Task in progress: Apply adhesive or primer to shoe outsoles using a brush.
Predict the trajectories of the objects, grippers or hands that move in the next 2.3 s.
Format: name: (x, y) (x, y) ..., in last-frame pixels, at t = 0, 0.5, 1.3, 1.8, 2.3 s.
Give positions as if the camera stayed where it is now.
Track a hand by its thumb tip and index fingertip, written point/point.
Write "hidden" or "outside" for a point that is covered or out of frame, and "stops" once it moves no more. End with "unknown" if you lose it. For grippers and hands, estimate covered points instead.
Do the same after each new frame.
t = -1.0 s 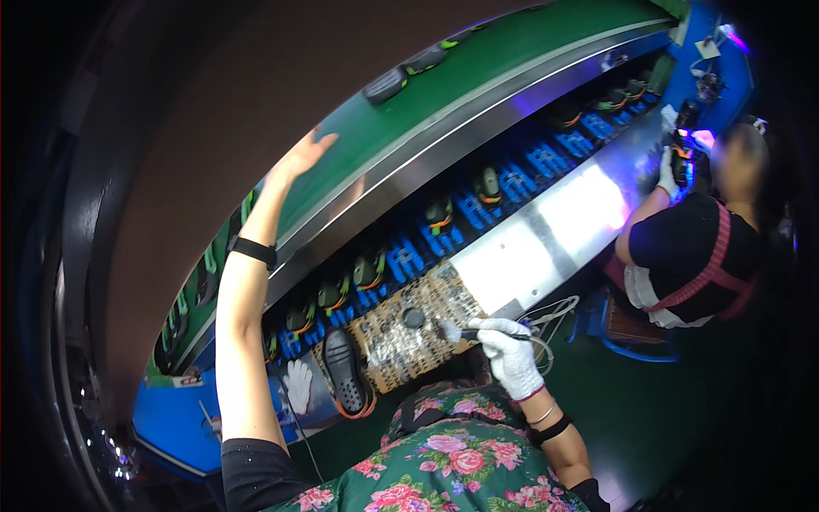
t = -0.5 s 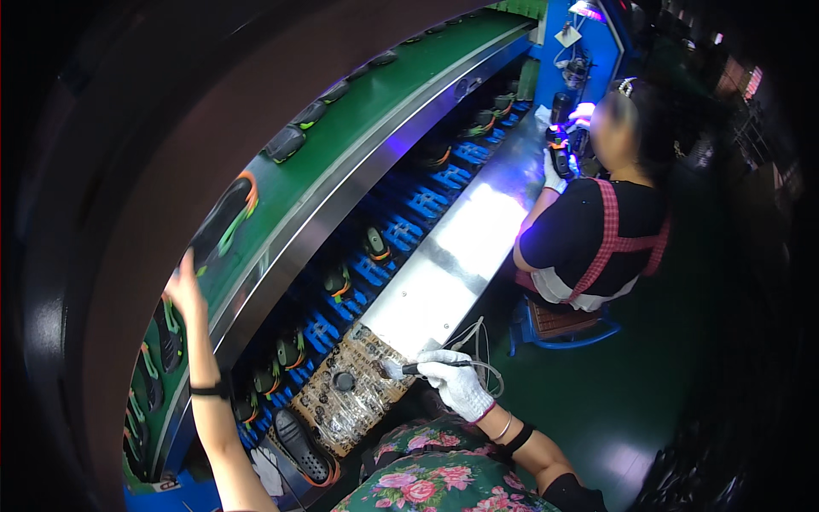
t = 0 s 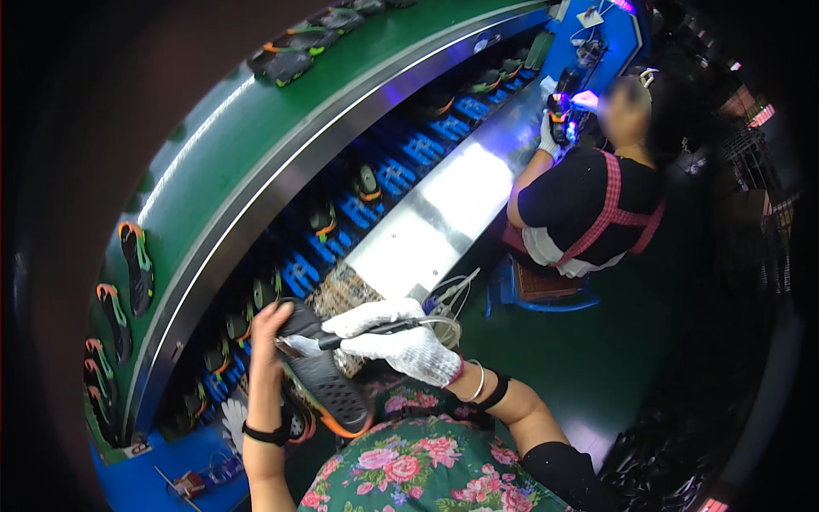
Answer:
black-handled glue brush: (333, 342) (327, 343) (304, 307) (299, 318) (296, 354)
black shoe sole with orange and green trim: (322, 371) (334, 362) (332, 344) (322, 333) (309, 326)
left hand: (288, 306)/(291, 307) (281, 346)/(349, 344) (276, 348)/(319, 313) (269, 337)/(318, 304) (270, 335)/(322, 302)
right hand: (350, 346)/(340, 329) (342, 349)/(331, 337) (332, 336)/(316, 324) (332, 358)/(310, 343) (333, 373)/(311, 362)

